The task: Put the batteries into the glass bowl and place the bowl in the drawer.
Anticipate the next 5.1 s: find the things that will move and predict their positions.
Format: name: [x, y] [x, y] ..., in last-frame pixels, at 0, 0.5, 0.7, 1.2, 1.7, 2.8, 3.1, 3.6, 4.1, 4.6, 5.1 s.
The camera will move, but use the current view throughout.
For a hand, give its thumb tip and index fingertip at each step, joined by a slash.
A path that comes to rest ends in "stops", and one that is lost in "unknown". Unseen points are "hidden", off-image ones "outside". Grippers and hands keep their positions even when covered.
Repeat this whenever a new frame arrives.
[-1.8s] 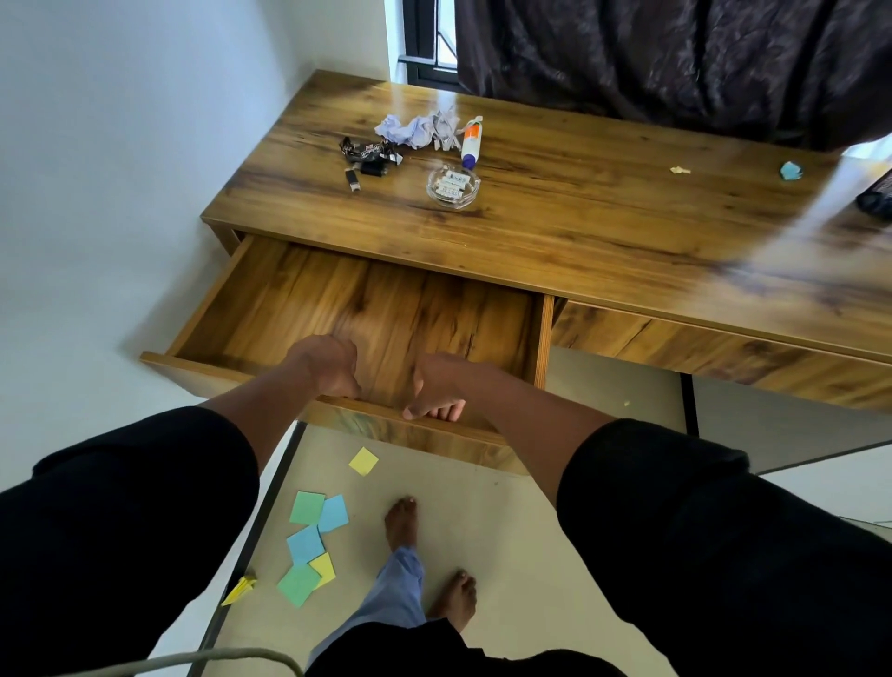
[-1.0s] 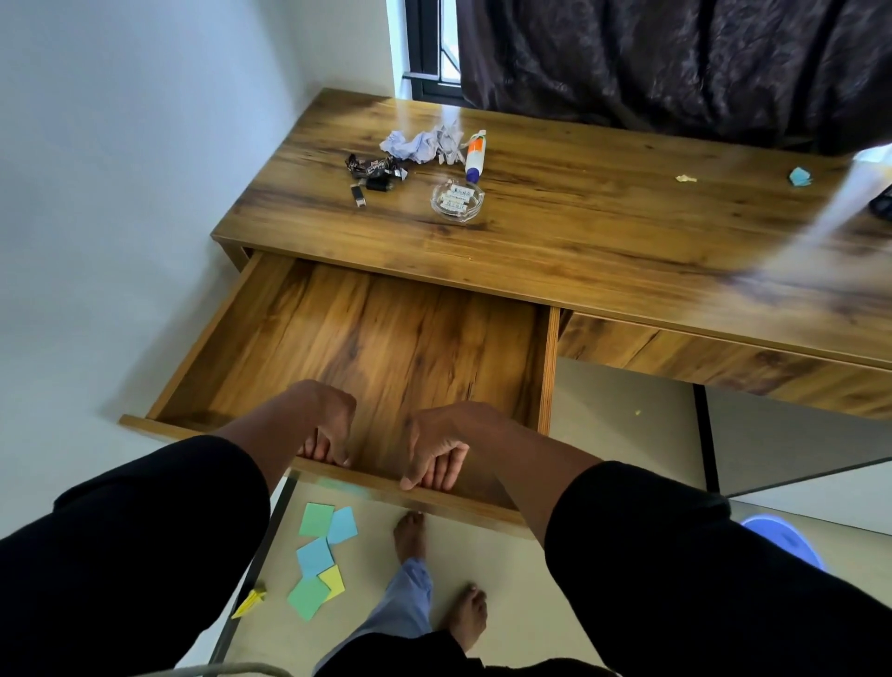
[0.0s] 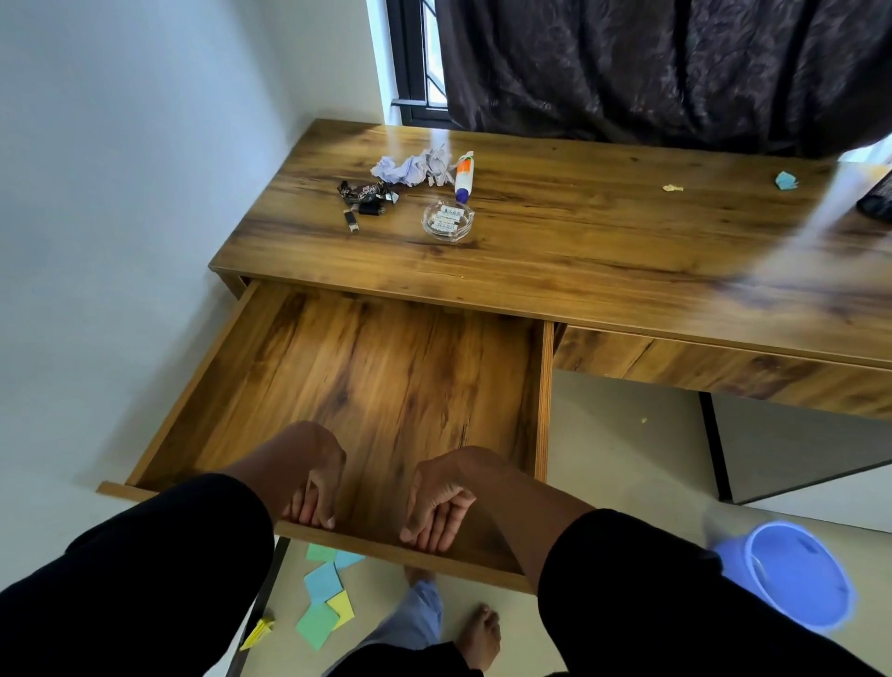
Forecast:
glass bowl of batteries: [447, 221] [447, 221] [447, 221] [447, 221] [447, 221] [443, 218] [444, 223] [419, 287] [449, 397] [449, 399] [463, 403]
right hand: [410, 539]/[412, 537] [408, 546]/[412, 550] [406, 553]/[410, 560] [385, 504]/[394, 505] [419, 320]/[416, 318] [426, 237]/[460, 197] [426, 238]/[458, 198] [393, 296]/[430, 261] [426, 410]/[453, 360] [422, 387]/[446, 355] [378, 232]/[377, 215]

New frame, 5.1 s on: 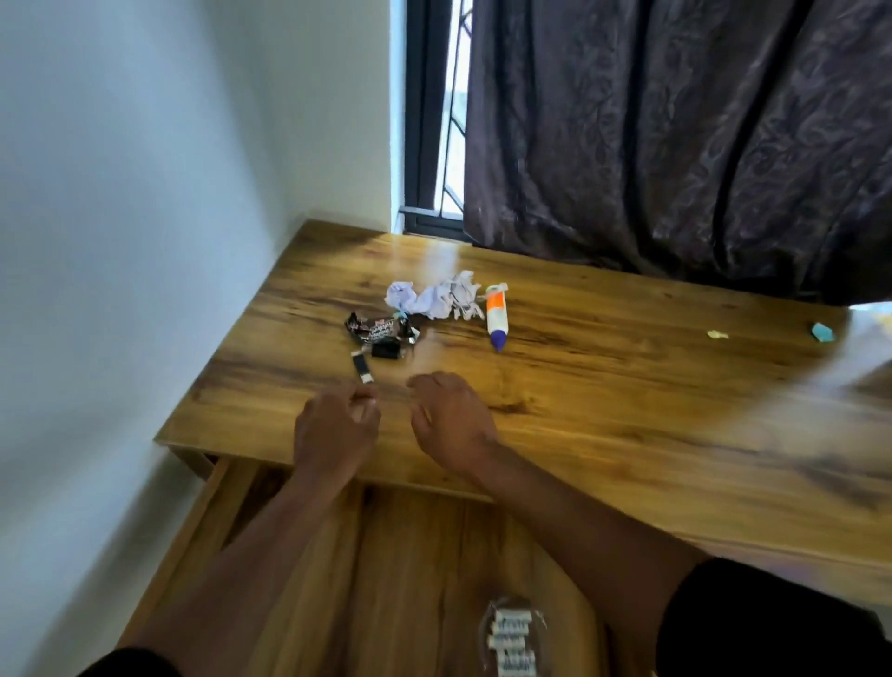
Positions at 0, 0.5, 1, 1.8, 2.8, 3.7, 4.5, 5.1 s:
slim black USB drive: [362, 367] [360, 365] [357, 376] [382, 621] [392, 632] stops
wide black USB adapter: [386, 350] [379, 349] [377, 365] [433, 600] [442, 628] stops
white and orange glue bottle: [496, 317] [496, 317] [496, 317] [496, 317] [496, 317] [496, 315] [513, 358] [496, 573]
left hand: [375, 404]/[376, 395] [375, 378]/[354, 350] [373, 393]/[356, 350] [398, 655]/[394, 581] [401, 587]/[414, 541] [470, 462]/[451, 392] [467, 461]/[449, 391] [508, 552]/[487, 546]
right hand: [414, 408]/[408, 379] [393, 359]/[391, 349] [370, 368]/[390, 377] [422, 614]/[439, 622] [439, 540]/[450, 567] [488, 342]/[512, 322] [530, 340]/[542, 349] [499, 514]/[498, 524]

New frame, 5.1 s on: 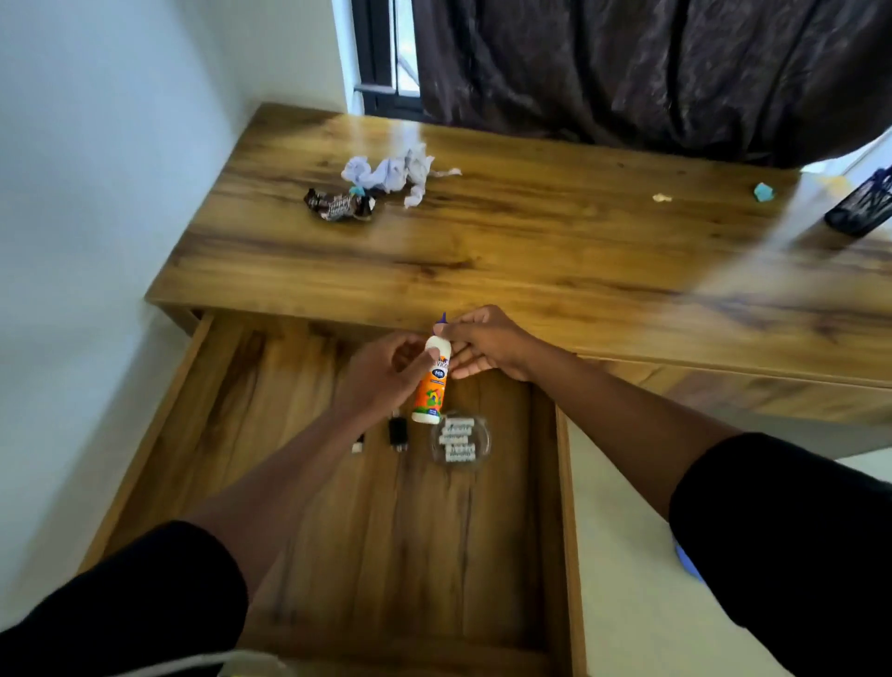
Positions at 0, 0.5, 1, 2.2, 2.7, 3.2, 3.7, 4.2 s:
wooden drawer: [348, 489] [348, 489] [348, 489] [338, 473] [336, 470] [350, 431] [358, 396] [360, 386]
white and orange glue bottle: [433, 375] [418, 520] [412, 533] [428, 536] stops
left hand: [438, 352]/[426, 355] [420, 499]/[408, 487] [412, 507]/[403, 499] outside/[406, 644] outside/[405, 636] [413, 608]/[408, 539] [422, 491]/[421, 404] [430, 445]/[422, 328]
right hand: [435, 332]/[439, 346] [413, 472]/[425, 478] [410, 495]/[431, 496] [414, 667]/[432, 645] outside/[430, 641] [440, 602]/[438, 562] [444, 487]/[442, 433] [447, 450]/[446, 347]

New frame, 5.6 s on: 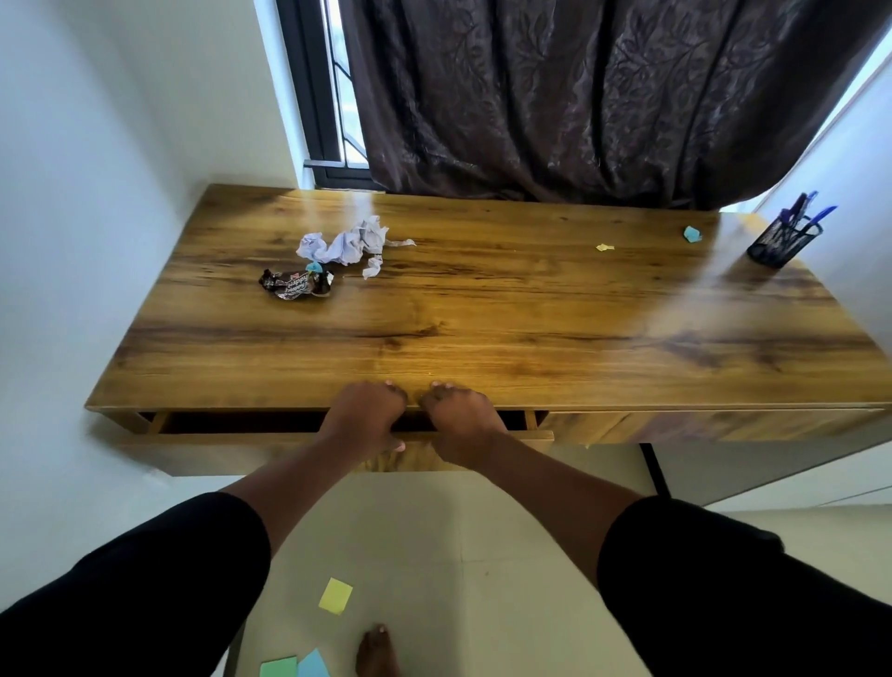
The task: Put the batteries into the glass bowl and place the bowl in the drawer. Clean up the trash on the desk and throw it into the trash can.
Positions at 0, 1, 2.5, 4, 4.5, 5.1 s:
wooden drawer: [341, 440] [326, 423] hidden hidden hidden hidden
dark brown snack wrapper: [295, 283] [295, 283] [295, 283] [292, 285] [271, 290] [263, 297]
small white paper scrap: [372, 267] [372, 267] [372, 267] [313, 343] [289, 321] hidden
left hand: [405, 439]/[394, 405] [372, 424]/[384, 414] [362, 294]/[360, 295] [313, 300]/[343, 309] [238, 272]/[285, 267] [244, 257]/[262, 271]
right hand: [439, 434]/[425, 406] [439, 420]/[432, 406] [398, 272]/[379, 257] [331, 276]/[310, 282] [302, 288]/[288, 290] [305, 272]/[286, 271]

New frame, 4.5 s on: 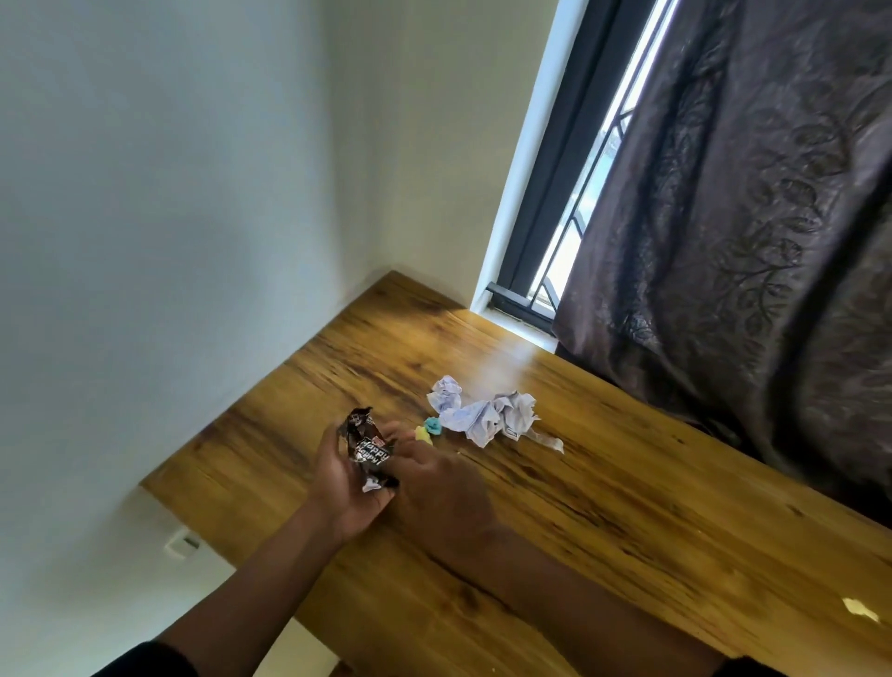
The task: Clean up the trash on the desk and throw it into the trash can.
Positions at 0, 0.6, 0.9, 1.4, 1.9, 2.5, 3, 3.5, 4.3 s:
dark brown snack wrapper: [369, 448] [357, 451] [350, 454] [355, 449] [371, 445] [372, 460] [395, 450] [382, 469] [363, 421]
blue and yellow paper scraps: [429, 429] [429, 429] [431, 421] [377, 424] [373, 439] [369, 457] [391, 448] hidden hidden
large crumpled white paper: [474, 420] [474, 420] [474, 420] [474, 420] [474, 420] [464, 417] [456, 415] [386, 432] [377, 453]
left hand: [346, 418]/[399, 425] [361, 406]/[371, 426] [353, 413]/[375, 423] [357, 407]/[379, 418] [373, 400]/[404, 425] [377, 409]/[391, 437] [399, 402]/[412, 428] [408, 422]/[416, 418] [395, 420]/[401, 425]
right hand: [397, 483]/[382, 471] [411, 462]/[394, 439] [431, 446]/[420, 427] [378, 427]/[372, 410] [374, 449]/[366, 453] [492, 433]/[490, 411] [484, 408]/[474, 401] [403, 448]/[401, 436] [503, 425]/[512, 392]

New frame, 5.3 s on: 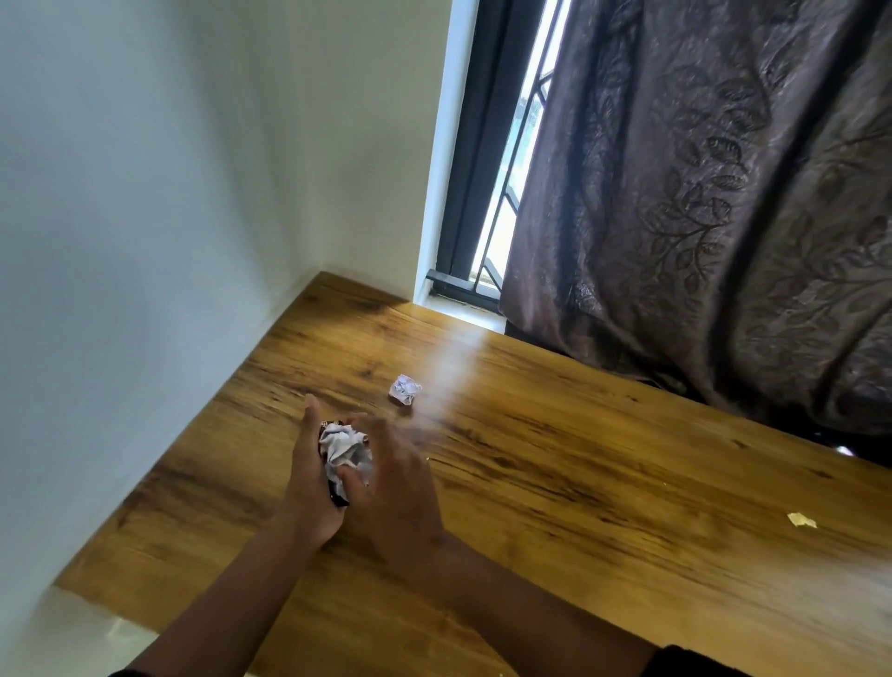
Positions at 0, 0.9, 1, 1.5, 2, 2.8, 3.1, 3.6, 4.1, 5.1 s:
dark brown snack wrapper: [330, 454] [290, 413] [287, 412] [321, 391] [393, 406] [542, 452] [586, 466] [652, 501] [686, 523] [694, 521]
crumpled white paper with strip: [346, 452] [312, 448] [308, 445] [347, 431] [408, 459] [601, 519] [659, 539] [745, 584] [781, 612] [750, 611]
small crumpled paper ball: [404, 389] [399, 390] [403, 396] [357, 387] hidden hidden hidden hidden hidden hidden
small yellow paper scrap: [801, 521] [801, 521] [801, 521] [801, 521] [801, 521] [801, 521] [795, 528] [785, 542] [774, 556] hidden
left hand: [323, 404]/[366, 441] [338, 408]/[323, 424] [334, 402]/[318, 423] [349, 373]/[358, 395] [433, 401]/[436, 415] [581, 466]/[575, 480] [627, 478]/[621, 495] [693, 515]/[689, 532] [728, 538]/[727, 557] [756, 551]/[731, 559]
right hand: [342, 467]/[349, 423] [410, 394]/[400, 384] [412, 398]/[404, 393] [365, 400]/[358, 392] [426, 423]/[421, 412] [733, 502]/[726, 481] [795, 527]/[771, 496] [818, 539]/[794, 529] [798, 567]/[791, 556] [738, 555]/[773, 563]

